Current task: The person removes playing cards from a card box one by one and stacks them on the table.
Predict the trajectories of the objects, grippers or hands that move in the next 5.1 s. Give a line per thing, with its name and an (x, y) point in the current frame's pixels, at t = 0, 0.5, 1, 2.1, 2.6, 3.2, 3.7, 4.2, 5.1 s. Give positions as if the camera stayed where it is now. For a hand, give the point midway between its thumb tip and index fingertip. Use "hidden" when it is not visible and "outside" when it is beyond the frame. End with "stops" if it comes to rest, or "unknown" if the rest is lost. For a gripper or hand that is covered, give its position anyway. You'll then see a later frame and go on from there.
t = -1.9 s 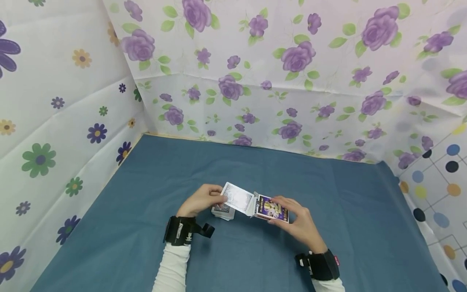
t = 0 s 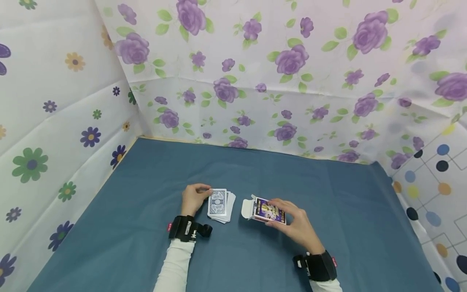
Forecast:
blue-backed playing card: hidden hidden hidden (233, 193) (219, 194) (217, 200) (216, 202) (218, 202) (222, 205)
left hand: (210, 188) (213, 187) (247, 209) (223, 192) (210, 184) (209, 189) (208, 191) (209, 192) (215, 194)

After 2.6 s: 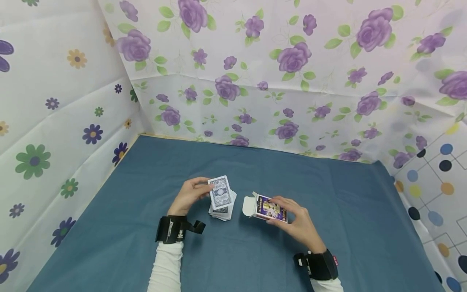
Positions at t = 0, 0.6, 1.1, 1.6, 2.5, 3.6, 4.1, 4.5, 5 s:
blue-backed playing card: (220, 192) (218, 198) (217, 201) (219, 200) (223, 203) stops
blue-backed playing card: hidden hidden hidden hidden hidden hidden (248, 204) (232, 192) (224, 194)
left hand: (211, 182) (210, 187) (209, 189) (210, 190) (216, 192) (248, 210) (238, 205) (220, 189) (212, 187)

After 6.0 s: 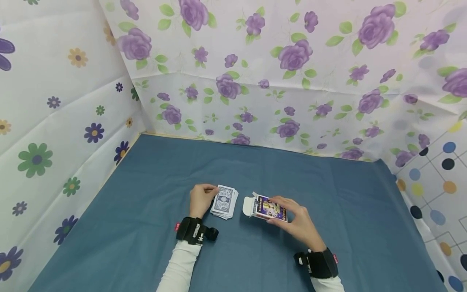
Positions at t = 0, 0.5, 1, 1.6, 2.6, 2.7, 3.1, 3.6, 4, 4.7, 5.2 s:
blue-backed playing card: hidden hidden hidden hidden (252, 200) (248, 198) (231, 188) (227, 192) (220, 198) (223, 198) (225, 200)
left hand: (216, 187) (217, 188) (217, 188) (248, 209) (244, 200) (239, 196) (221, 187) (215, 184) (214, 187) (216, 190) (217, 192)

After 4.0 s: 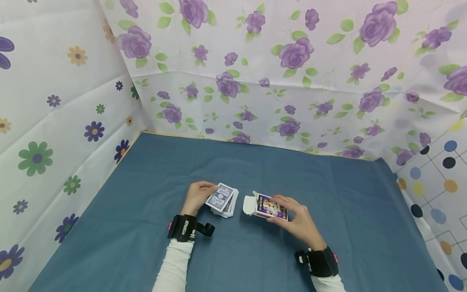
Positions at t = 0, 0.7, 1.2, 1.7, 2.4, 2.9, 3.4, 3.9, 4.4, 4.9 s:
blue-backed playing card: hidden hidden hidden hidden hidden (252, 202) (236, 190) (227, 192) (220, 202) (220, 200)
left hand: (215, 185) (216, 189) (217, 191) (225, 187) (249, 210) (240, 204) (221, 189) (214, 182) stops

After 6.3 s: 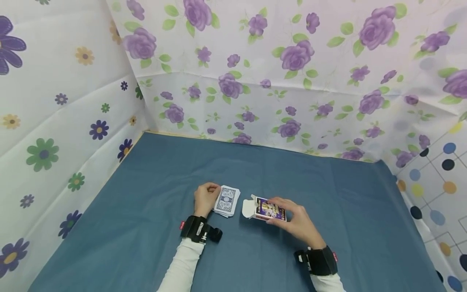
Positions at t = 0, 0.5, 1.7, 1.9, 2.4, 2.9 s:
left hand: (218, 186) (242, 197) (260, 213) (263, 214) (260, 207) (261, 209)
right hand: (264, 210) (263, 214) (260, 223) (261, 220) (264, 213) (264, 212)

